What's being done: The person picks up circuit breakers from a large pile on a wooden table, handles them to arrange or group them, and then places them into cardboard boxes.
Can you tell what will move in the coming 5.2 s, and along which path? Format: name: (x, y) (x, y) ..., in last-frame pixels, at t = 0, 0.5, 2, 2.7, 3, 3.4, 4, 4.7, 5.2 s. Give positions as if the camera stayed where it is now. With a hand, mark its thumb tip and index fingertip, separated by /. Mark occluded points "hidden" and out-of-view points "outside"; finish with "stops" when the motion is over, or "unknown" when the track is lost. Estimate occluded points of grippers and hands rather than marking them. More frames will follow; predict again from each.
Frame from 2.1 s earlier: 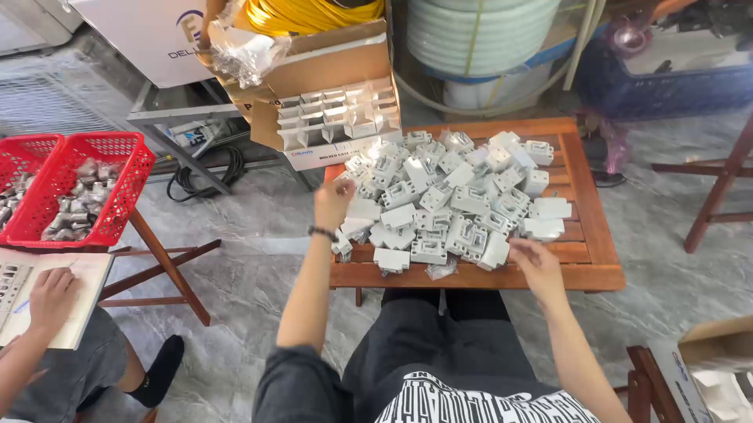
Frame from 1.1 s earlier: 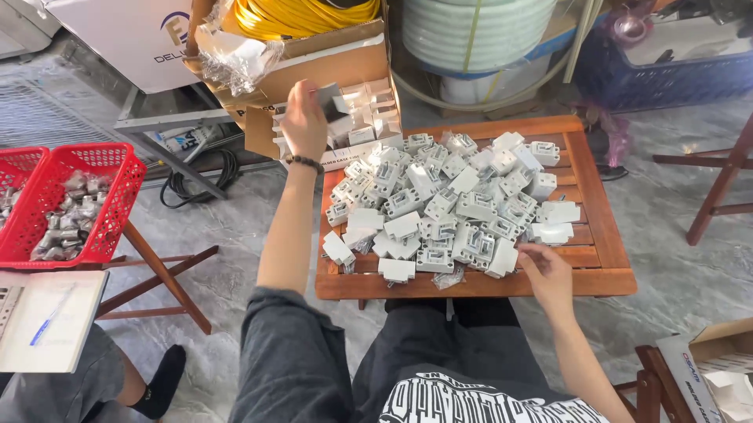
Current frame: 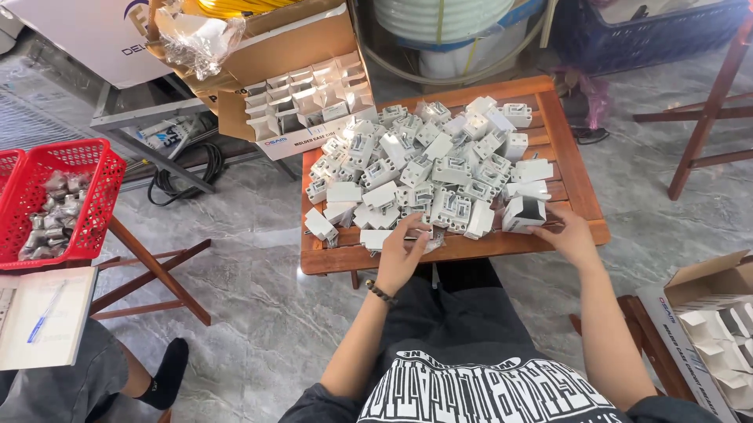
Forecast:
white circuit breaker: (414, 197) (414, 197) (436, 209) (440, 211) (441, 210) (439, 213) (439, 214) (440, 224) (438, 216)
left hand: (427, 235)/(422, 215) (399, 209)/(405, 193) (448, 245)/(431, 177) (454, 248)/(448, 199) (454, 243)/(451, 221) (451, 235)/(429, 180) (452, 247)/(440, 193) (432, 249)/(426, 183) (423, 230)/(421, 201)
right hand: (527, 230)/(539, 204) (551, 222)/(590, 204) (452, 193)/(426, 211) (458, 195)/(434, 211) (458, 195)/(433, 212) (455, 195)/(430, 213) (458, 196)/(430, 214) (452, 199)/(427, 224) (469, 224)/(462, 196)

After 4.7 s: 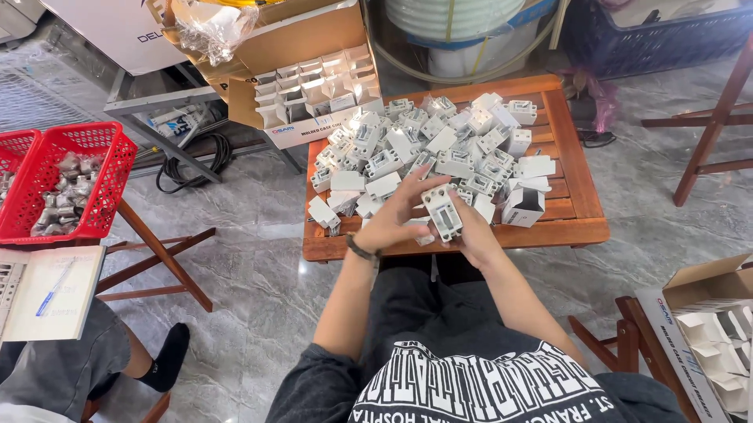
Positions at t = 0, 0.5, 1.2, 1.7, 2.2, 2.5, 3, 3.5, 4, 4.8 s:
left hand: (434, 234)/(431, 170) (427, 217)/(426, 188) (433, 225)/(424, 197) (440, 230)/(430, 202) (440, 229)/(430, 200) (440, 228)/(431, 199) (447, 225)/(439, 197) (454, 231)/(448, 201) (446, 237)/(435, 189) (429, 228)/(425, 192)
right hand: (456, 187)/(430, 211) (472, 212)/(466, 185) (465, 216)/(469, 181) (468, 216)/(466, 183) (472, 222)/(476, 185) (467, 223)/(478, 185) (448, 227)/(468, 197) (442, 236)/(455, 196) (445, 233)/(454, 203) (454, 229)/(468, 190)

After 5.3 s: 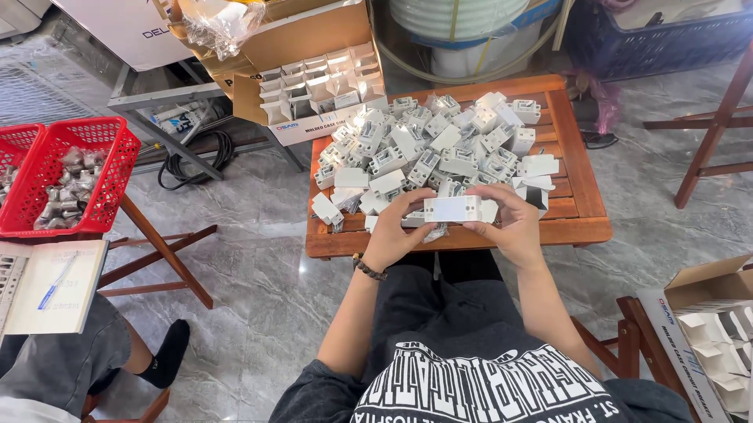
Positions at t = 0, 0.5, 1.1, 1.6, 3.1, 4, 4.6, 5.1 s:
white circuit breaker: (452, 209) (453, 218) (440, 219) (439, 219) (452, 204) (454, 205) (456, 209) (459, 213)
left hand: (434, 224)/(431, 190) (442, 229)/(446, 198) (445, 229)/(435, 205) (445, 232)/(435, 192) (440, 224)/(426, 183) (434, 213)/(431, 186) (431, 210)/(435, 192) (445, 226)/(446, 194)
right hand: (461, 225)/(475, 187) (443, 234)/(456, 187) (445, 238)/(455, 193) (449, 232)/(456, 201) (468, 215)/(477, 199) (477, 212)/(480, 188) (474, 207)/(472, 200) (483, 200)/(475, 213)

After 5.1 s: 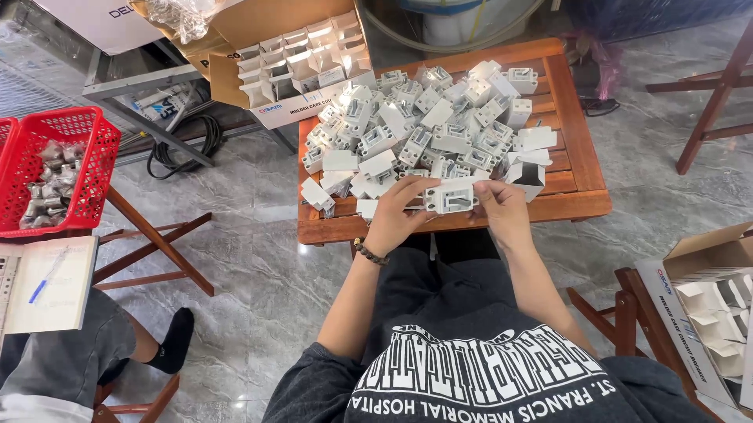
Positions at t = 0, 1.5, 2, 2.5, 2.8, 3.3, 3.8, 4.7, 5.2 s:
small white cardboard box: (526, 180) (491, 202) (486, 191) (478, 192) (484, 197) (531, 183) stops
white circuit breaker: (452, 196) (479, 187) (462, 186) (467, 189) (476, 201) hidden hidden hidden hidden
small clear bag of screws: hidden hidden hidden hidden hidden (435, 210) (429, 214) (436, 188) (441, 177)
left hand: (437, 210)/(437, 177) (466, 202)/(463, 171) (457, 199)/(450, 167) (472, 199)/(476, 179) (475, 212)/(477, 186) (438, 210)/(436, 198) (423, 226)/(423, 221) (431, 190)/(428, 179) (432, 168)/(431, 163)
right hand: (477, 180)/(469, 194) (499, 181)/(481, 158) (513, 187)/(491, 163) (501, 196)/(486, 170) (513, 197)/(501, 171) (567, 186)/(557, 167) (553, 201)/(568, 179) (446, 191)/(444, 186) (455, 185)/(451, 182)

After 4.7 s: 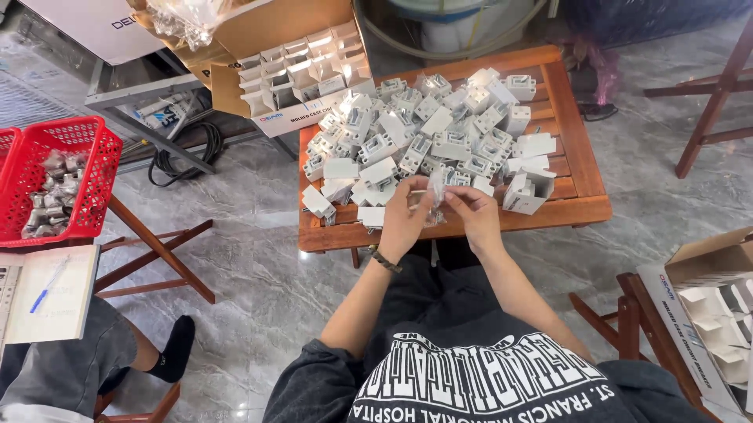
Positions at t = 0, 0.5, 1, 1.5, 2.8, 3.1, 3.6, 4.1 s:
small clear bag of screws: (437, 192) (441, 180) (446, 174) (441, 178) (453, 174) (455, 175) (459, 179) (451, 186)
left hand: (432, 194)/(428, 183) (432, 172)/(432, 167) (444, 170)/(440, 157) (437, 161)/(441, 162) (445, 176)/(449, 174) (447, 178)/(453, 180) (427, 187)/(436, 167) (452, 193)/(456, 188)
right hand: (446, 194)/(445, 189) (456, 188)/(452, 186) (447, 184)/(449, 186) (448, 175)/(451, 170) (456, 180)/(465, 165) (453, 180)/(460, 165) (466, 179)/(470, 166) (456, 187)/(453, 181)

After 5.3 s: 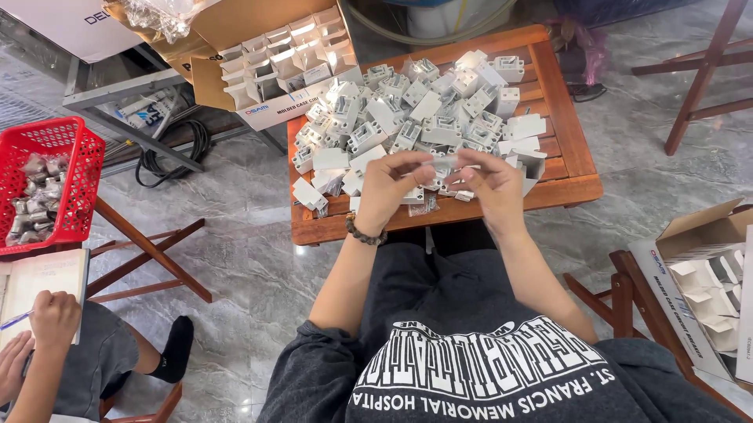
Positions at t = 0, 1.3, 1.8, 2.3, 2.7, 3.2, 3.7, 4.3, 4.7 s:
small white cardboard box: (529, 172) (548, 176) (523, 176) (509, 190) (462, 204) (457, 205) (443, 207) stops
left hand: (433, 170)/(431, 157) (543, 174)/(546, 169) (523, 183)/(530, 177) (511, 194)/(515, 190) (459, 203)/(464, 199) (455, 219)/(459, 210) (426, 203)/(423, 188) (433, 204)/(438, 183) (428, 189)/(436, 176)
right hand: (460, 169)/(457, 160) (543, 178)/(548, 164) (536, 173)/(547, 163) (534, 190)/(526, 211) (477, 202)/(474, 223) (479, 203)/(475, 221) (467, 197)/(460, 197) (455, 202)/(452, 180) (444, 208)/(445, 186)

